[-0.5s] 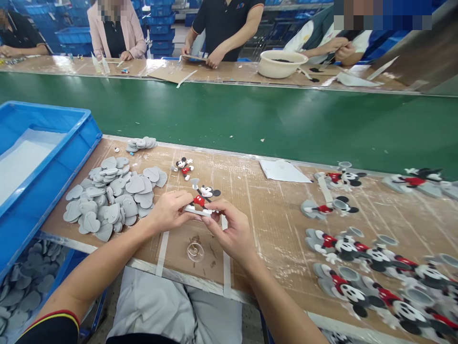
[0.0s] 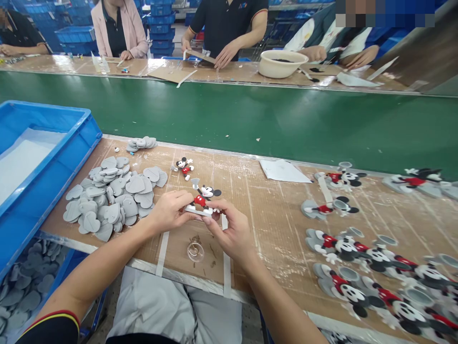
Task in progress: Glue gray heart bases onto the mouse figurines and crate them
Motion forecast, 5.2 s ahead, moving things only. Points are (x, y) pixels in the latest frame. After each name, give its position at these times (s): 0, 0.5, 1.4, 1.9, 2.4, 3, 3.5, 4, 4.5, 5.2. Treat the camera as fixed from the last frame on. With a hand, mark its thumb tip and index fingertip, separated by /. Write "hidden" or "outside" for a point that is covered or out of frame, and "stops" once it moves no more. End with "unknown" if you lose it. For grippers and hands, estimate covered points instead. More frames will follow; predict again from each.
mouse figurine with gray heart base: (203, 200) (203, 200) (204, 201) (204, 203) (205, 208) (360, 190) (347, 211) (359, 221) stops
mouse figurine with red shorts: (185, 168) (185, 168) (185, 168) (185, 168) (185, 168) (185, 168) (185, 168) (185, 168) (184, 169) (189, 199)
left hand: (205, 218)/(185, 212) (205, 218)/(184, 212) (205, 218)/(187, 214) (207, 223)/(188, 214) (206, 228)/(193, 216) (189, 195)/(184, 198) (188, 194)/(184, 199) (184, 191)/(181, 198) (175, 183)/(176, 185) (194, 202)/(192, 201)
right hand: (204, 215)/(205, 206) (205, 215)/(206, 208) (205, 216)/(207, 213) (214, 213)/(218, 183) (215, 203)/(210, 197) (371, 192)/(384, 182) (371, 213)/(382, 215) (222, 175)/(223, 168) (187, 177)/(188, 171) (205, 230)/(205, 228)

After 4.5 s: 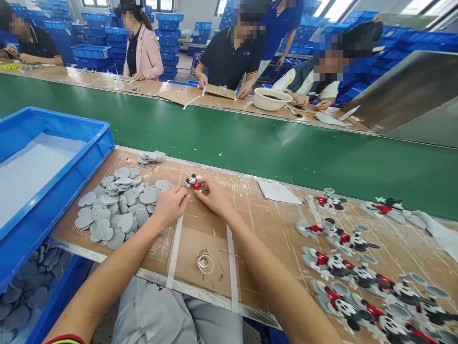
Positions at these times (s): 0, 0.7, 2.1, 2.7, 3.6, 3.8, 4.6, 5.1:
mouse figurine with red shorts: (195, 183) (202, 212) (203, 216) (206, 222) (209, 225) (210, 226) (210, 228) (205, 220)
thin wooden glue stick: (205, 264) (205, 264) (211, 255) (222, 242) (221, 220) (220, 223) (220, 227) (209, 259)
left hand: (187, 196)/(187, 198) (204, 215)/(202, 214) (207, 221)/(205, 217) (209, 226)/(212, 224) (213, 229)/(210, 232) (212, 229)/(211, 232) (211, 231)/(215, 233) (209, 224)/(212, 222)
right hand: (196, 191)/(197, 186) (218, 242)/(216, 241) (210, 245)/(212, 252) (225, 229)/(225, 236) (227, 218)/(225, 221) (222, 222)/(222, 222) (227, 225)/(227, 226) (211, 256)/(212, 261)

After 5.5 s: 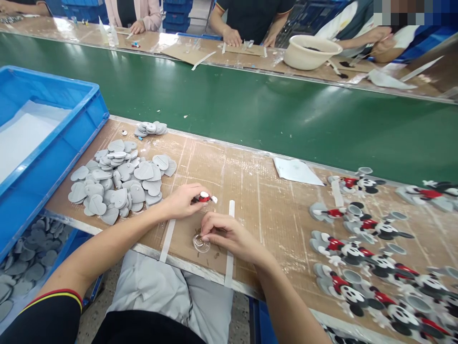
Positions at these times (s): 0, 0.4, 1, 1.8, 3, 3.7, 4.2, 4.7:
mouse figurine with red shorts: (203, 198) (203, 198) (206, 205) stops
thin wooden glue stick: (201, 238) (206, 236) (221, 202) stops
left hand: (208, 203)/(211, 201) (207, 203)/(212, 201) (213, 211)/(216, 210) (212, 212)/(208, 213) (213, 213)/(212, 212) stops
right hand: (202, 237)/(204, 240) (208, 229)/(210, 233) (232, 200)/(234, 203) (225, 200)/(227, 203) (228, 202)/(230, 203) stops

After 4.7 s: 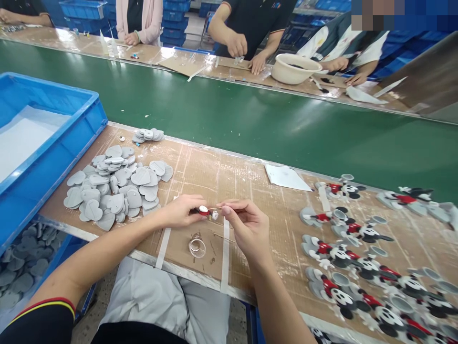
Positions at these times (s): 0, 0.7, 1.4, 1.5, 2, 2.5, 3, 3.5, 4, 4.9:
thin wooden glue stick: (216, 207) (216, 208) (215, 211) (214, 212) (218, 227) (199, 244) (197, 244) (220, 231) (227, 206) (220, 208)
right hand: (222, 208)/(225, 209) (222, 209)/(224, 210) (220, 212)/(221, 214) (220, 212)/(220, 213) (223, 225)/(223, 226) (200, 243)/(200, 247) (198, 243)/(199, 248) (225, 223)/(227, 227) (231, 208)/(232, 209) (224, 210)/(225, 213)

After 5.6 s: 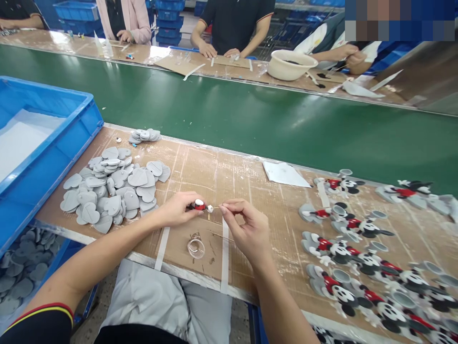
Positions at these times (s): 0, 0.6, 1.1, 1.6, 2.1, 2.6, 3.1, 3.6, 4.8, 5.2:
mouse figurine with red shorts: (198, 205) (198, 203) (196, 199) (201, 190) (219, 189) (216, 195) (220, 196) (217, 197) (210, 199) (213, 200)
thin wooden glue stick: (218, 207) (230, 207) (197, 246) stops
gray heart base: hidden hidden hidden hidden hidden hidden (168, 169) (198, 194) (195, 195) (199, 199)
left hand: (205, 212)/(207, 210) (203, 209)/(205, 207) (201, 205)/(204, 201) (203, 206)/(213, 195) (147, 174)/(162, 160) (157, 180)/(163, 168) (180, 172)/(181, 159) (203, 191)/(200, 188) (204, 193)/(206, 188) (208, 199)/(208, 190)
right hand: (222, 209)/(224, 214) (233, 207)/(235, 211) (201, 243)/(198, 245) (203, 215)/(199, 198) (222, 190)/(218, 184) (221, 195)/(215, 190) (227, 194)/(219, 190) (226, 196)/(215, 192) (212, 207)/(209, 188) (211, 203)/(212, 186)

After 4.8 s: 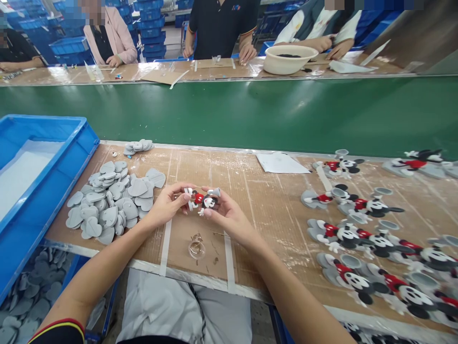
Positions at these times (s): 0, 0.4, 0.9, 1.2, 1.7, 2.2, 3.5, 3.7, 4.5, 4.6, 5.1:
mouse figurine with red shorts: (203, 200) (206, 200) (208, 204) (209, 203) (210, 205) (212, 203) (209, 202) (210, 205) (207, 208) (206, 206) (206, 204)
gray heart base: (188, 198) (192, 201) (193, 203) (194, 203) (195, 204) (196, 206) (193, 207) (195, 211) (196, 216) stops
left hand: (194, 195)/(198, 190) (198, 200)/(201, 191) (200, 202)/(206, 195) (200, 202)/(205, 195) (201, 205)/(205, 196) (201, 207)/(203, 198) (200, 210)/(205, 198) (202, 214)/(208, 201) (201, 220)/(201, 207) (200, 218)/(197, 209) (195, 210)/(192, 209)
right hand: (204, 207)/(201, 189) (204, 204)/(205, 187) (200, 208)/(201, 196) (201, 210)/(201, 196) (200, 210)/(201, 200) (204, 209)/(207, 187) (201, 208)/(202, 213) (200, 212)/(206, 220) (199, 213)/(204, 218) (200, 211)/(205, 219) (201, 209)/(203, 215)

